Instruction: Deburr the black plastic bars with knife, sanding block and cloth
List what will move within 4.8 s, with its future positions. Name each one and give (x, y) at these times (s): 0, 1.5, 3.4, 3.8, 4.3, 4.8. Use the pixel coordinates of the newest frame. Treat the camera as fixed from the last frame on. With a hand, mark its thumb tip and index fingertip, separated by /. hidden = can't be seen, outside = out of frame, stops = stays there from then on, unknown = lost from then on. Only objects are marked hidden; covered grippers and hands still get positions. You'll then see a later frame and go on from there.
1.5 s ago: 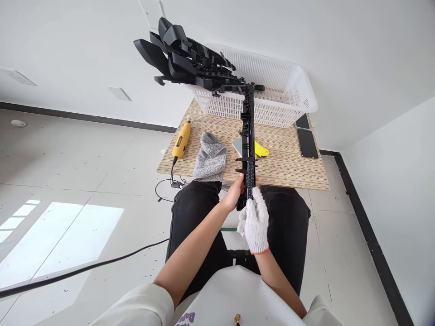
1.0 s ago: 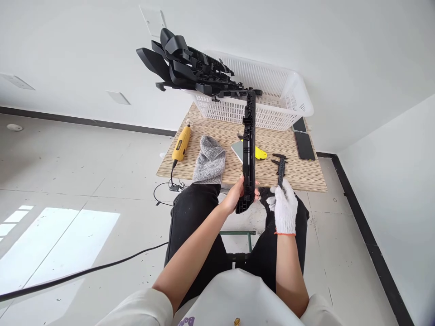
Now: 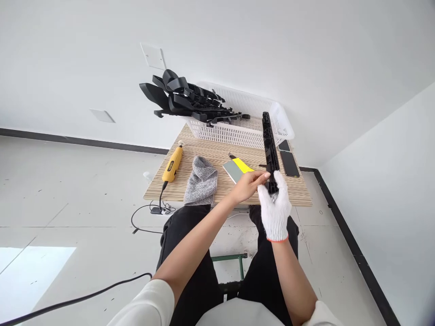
black plastic bar: (269, 150) (275, 127) (279, 129) stops
black plastic bar: hidden hidden (258, 145) (246, 200) (240, 204) (237, 200)
left hand: (270, 173)/(264, 185) (246, 173)/(248, 180) (245, 233)/(252, 224) (239, 236)/(244, 239) (244, 224)/(241, 224) (245, 225)/(238, 229)
right hand: (262, 184)/(276, 170) (279, 128)/(293, 127) (245, 207)/(249, 181) (240, 217)/(238, 209) (253, 214)/(252, 211) (268, 187)/(277, 175)

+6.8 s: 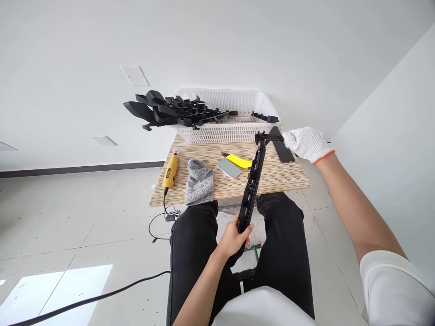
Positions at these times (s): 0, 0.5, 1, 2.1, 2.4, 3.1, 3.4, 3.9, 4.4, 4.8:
black plastic bar: (251, 189) (250, 188) (243, 187) (242, 192) stops
black caliper: (275, 139) (272, 135) (264, 141) (256, 160) (256, 161) (259, 164) stops
right hand: (285, 132)/(288, 146) (283, 128)/(287, 145) (277, 138)/(283, 154) (266, 165)/(260, 160) (265, 164)/(260, 156) unknown

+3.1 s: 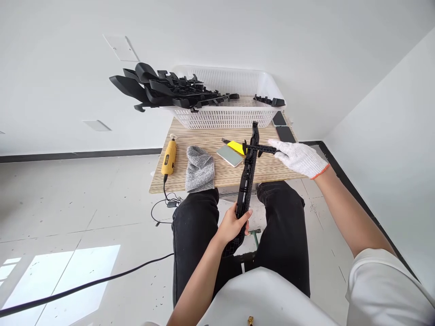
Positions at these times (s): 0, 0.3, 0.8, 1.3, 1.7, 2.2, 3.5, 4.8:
black plastic bar: (247, 180) (247, 180) (245, 180) (246, 180) (245, 180) (245, 180) (242, 181) (241, 157)
black caliper: (263, 151) (264, 152) (263, 152) (263, 152) (263, 152) (268, 149) (255, 178) (245, 149)
left hand: (253, 210)/(247, 209) (253, 210)/(248, 209) (253, 212)/(247, 209) (252, 211)/(247, 209) (252, 210)/(247, 209) (251, 209)/(246, 209) (250, 209)/(244, 209) (249, 177)/(244, 171)

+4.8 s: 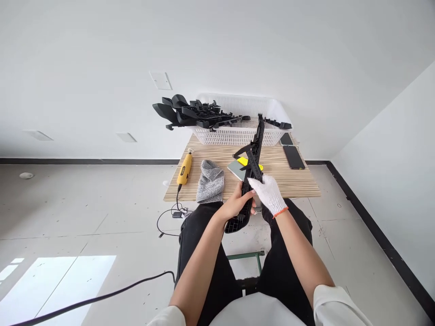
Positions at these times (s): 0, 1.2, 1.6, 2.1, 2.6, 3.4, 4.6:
black plastic bar: (250, 173) (241, 151) (240, 152) (240, 152) (240, 152) (241, 152) (243, 153)
black caliper: (254, 166) (258, 175) (254, 176) (253, 181) (255, 182) (261, 172) (255, 159)
left hand: (257, 192)/(252, 186) (243, 195)/(240, 189) (243, 196)/(239, 193) (243, 198)/(238, 195) stops
right hand: (248, 179)/(252, 187) (259, 178)/(273, 181) (263, 178)/(269, 179) (261, 180)/(269, 180) (261, 182)/(271, 183) (264, 173)/(277, 177) (263, 163)/(272, 162)

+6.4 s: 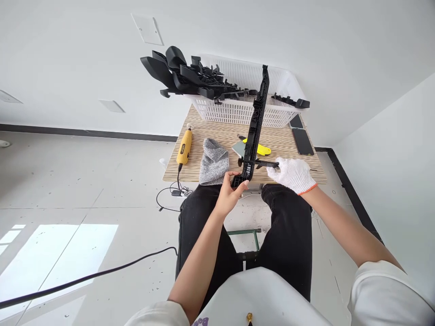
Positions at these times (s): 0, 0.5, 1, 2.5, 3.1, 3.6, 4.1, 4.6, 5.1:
black caliper: (264, 164) (263, 164) (264, 165) (264, 165) (268, 147) stops
right hand: (270, 166)/(281, 168) (271, 169)/(279, 168) (269, 169)/(279, 167) (270, 168)/(281, 169) (272, 153)/(287, 153) (273, 152)/(281, 152) (273, 153)/(282, 155) (269, 155)/(282, 155) (273, 152)/(282, 155)

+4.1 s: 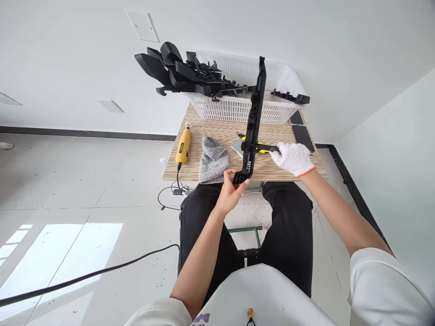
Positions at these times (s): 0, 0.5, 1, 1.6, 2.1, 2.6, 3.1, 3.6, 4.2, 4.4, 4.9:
black plastic bar: (254, 124) (253, 124) (253, 124) (254, 124) (256, 124) (255, 124) (250, 113) (250, 109) (251, 116) (252, 124) (251, 138)
black caliper: (264, 148) (264, 148) (266, 146) (264, 147) (265, 148) (264, 149) (316, 123) (308, 134) (299, 145) (302, 150) (287, 143)
left hand: (248, 180)/(236, 175) (248, 181)/(237, 175) (248, 181)/(238, 175) (248, 181)/(237, 175) (248, 181)/(237, 174) (248, 180)/(237, 174) (249, 163)/(237, 159) (249, 163)/(241, 154) (248, 169)/(241, 155) (247, 177)/(242, 163) (244, 191)/(239, 178)
right hand: (273, 150)/(282, 152) (268, 152)/(282, 153) (273, 149)/(282, 152) (267, 152)/(282, 152) (275, 150)/(282, 152) (272, 152)/(280, 154) (294, 130)/(289, 132) unknown

